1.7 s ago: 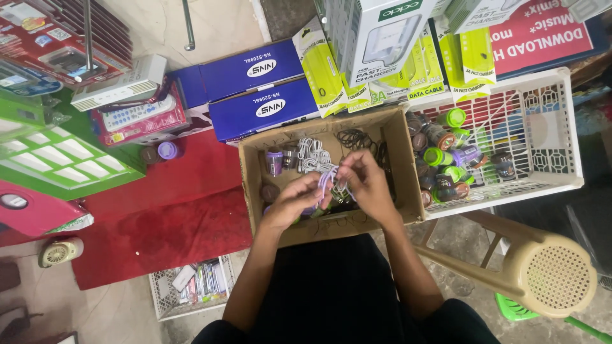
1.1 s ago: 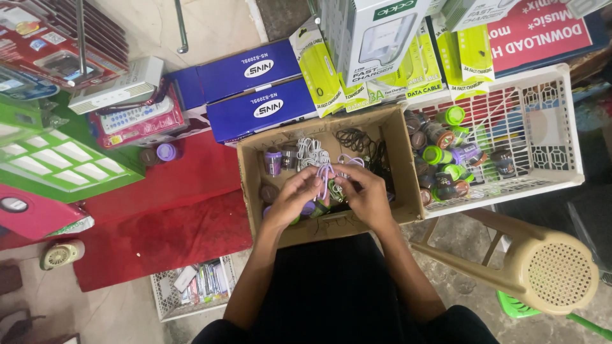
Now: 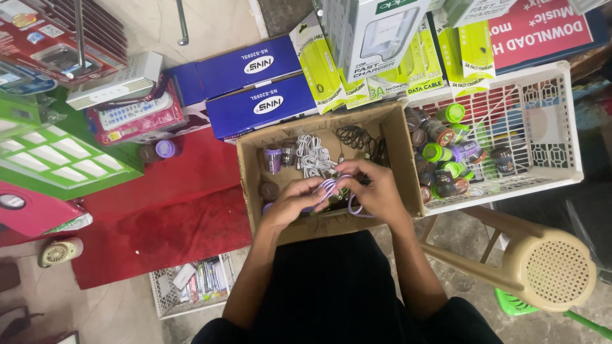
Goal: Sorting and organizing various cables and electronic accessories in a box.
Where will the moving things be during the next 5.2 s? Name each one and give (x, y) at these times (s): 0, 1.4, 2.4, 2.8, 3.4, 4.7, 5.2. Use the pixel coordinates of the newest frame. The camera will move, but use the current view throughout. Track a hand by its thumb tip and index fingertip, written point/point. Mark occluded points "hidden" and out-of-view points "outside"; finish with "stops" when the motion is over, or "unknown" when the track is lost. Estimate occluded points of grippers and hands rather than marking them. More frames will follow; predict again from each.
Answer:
lavender charging cable: (332, 187) (334, 182) (329, 182) (325, 180) (307, 172) (321, 180) (328, 171)
left hand: (324, 191)/(335, 191) (329, 193)/(337, 187) (328, 191)/(329, 180) (322, 194)/(333, 185) (314, 174)/(314, 168) (314, 178)/(329, 178) (325, 182)/(323, 166)
right hand: (341, 181)/(340, 167) (349, 177)/(351, 167) (345, 180)/(341, 172) (348, 170)/(349, 166) (325, 204)/(318, 181) (330, 177)/(323, 162) (333, 175)/(332, 157)

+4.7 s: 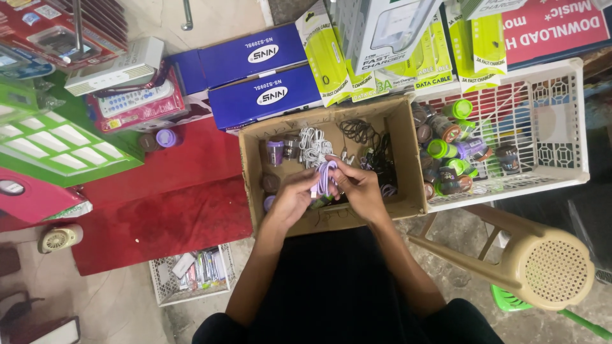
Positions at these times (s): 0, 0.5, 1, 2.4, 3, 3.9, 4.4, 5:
lavender charging cable: (324, 177) (331, 168) (332, 173) (328, 180) (319, 177) (318, 190) (270, 180) (287, 157)
left hand: (317, 176)/(332, 175) (328, 179)/(326, 163) (323, 178)/(323, 165) (324, 182)/(325, 168) (326, 185)/(319, 164) (312, 200)/(314, 189) (269, 187)/(268, 174) (282, 161)/(284, 152)
right hand: (333, 174)/(326, 159) (336, 173)/(336, 154) (333, 178)/(336, 156) (330, 187)/(330, 169) (326, 176)/(322, 162) (314, 190)/(317, 185) (307, 209)/(300, 188) (310, 204)/(315, 189)

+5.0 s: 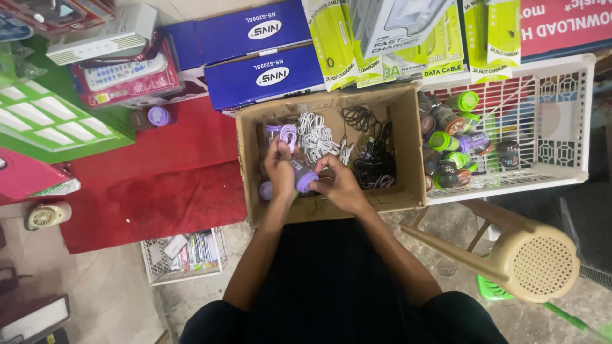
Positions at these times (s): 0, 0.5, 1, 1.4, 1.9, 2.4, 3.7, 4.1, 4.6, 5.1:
lavender charging cable: (288, 137) (292, 138) (294, 139) (303, 142) (308, 144) (295, 144) (288, 145) (288, 144) (292, 143) (319, 153)
small clear jar with purple label: (299, 172) (303, 170) (305, 172) (305, 175) (308, 176) (299, 173) (294, 170) (295, 170) (305, 170) (330, 160)
purple jar lid: (307, 182) (307, 186) (309, 187) (308, 190) (310, 191) (303, 186) (328, 153) (339, 156) (330, 190) (333, 184)
left hand: (283, 141)/(285, 132) (289, 143)/(295, 139) (291, 143)/(297, 142) (295, 144)/(299, 139) (301, 145)/(304, 142) (289, 148)/(295, 146) (284, 148)/(289, 150) (283, 147)/(289, 148) (285, 146)/(295, 148) (320, 158)/(323, 144)
right hand: (310, 187)/(316, 172) (298, 200)/(319, 179) (300, 200)/(320, 181) (303, 200)/(317, 182) (304, 197)/(318, 183) (303, 187)/(315, 180) (330, 169)/(329, 154) (338, 159)/(341, 146) (316, 170)/(319, 162) (337, 159)/(338, 143)

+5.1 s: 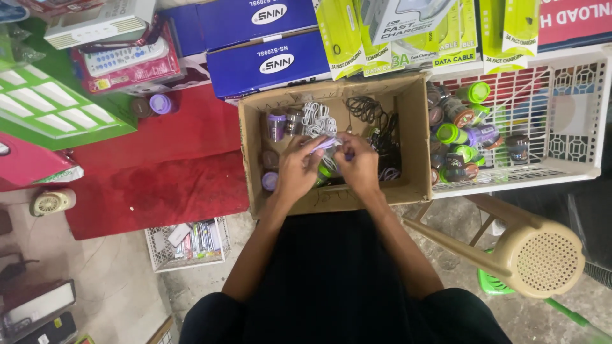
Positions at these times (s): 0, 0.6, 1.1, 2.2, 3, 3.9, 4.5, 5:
lavender charging cable: (321, 145) (314, 143) (315, 151) (314, 149) hidden (299, 175) (306, 187) hidden
small clear jar with purple label: (332, 152) (326, 150) (327, 149) (314, 150) (317, 166) (299, 175) (306, 186) (316, 190)
purple jar lid: (335, 177) (339, 169) (344, 158) (328, 172) (319, 163) (298, 191) (301, 200) (315, 201)
left hand: (321, 150)/(325, 136) (313, 148)/(314, 135) (313, 154)/(314, 143) (304, 146)/(319, 136) (302, 157)/(312, 148) (285, 157)/(300, 157) (297, 178)/(306, 172) (311, 176)/(304, 164)
right hand: (339, 152)/(340, 135) (328, 163)/(328, 133) (329, 163)/(327, 133) (315, 178)/(319, 136) (321, 164)/(322, 149) (295, 203)/(308, 163) (302, 210)/(315, 178) (310, 215)/(319, 172)

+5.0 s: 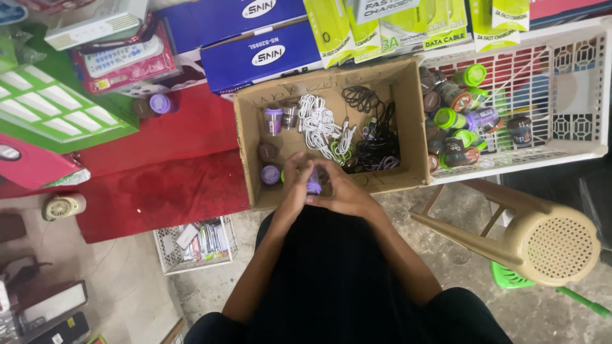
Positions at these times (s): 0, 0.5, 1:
small clear jar with purple label: (313, 178) (367, 146) (458, 82)
purple jar lid: (313, 188) (374, 152) (457, 97)
left hand: (308, 164)/(301, 152) (341, 153)/(342, 135) (346, 147)/(347, 139)
right hand: (307, 202)/(315, 158) (370, 160)/(370, 133) (451, 101)/(458, 77)

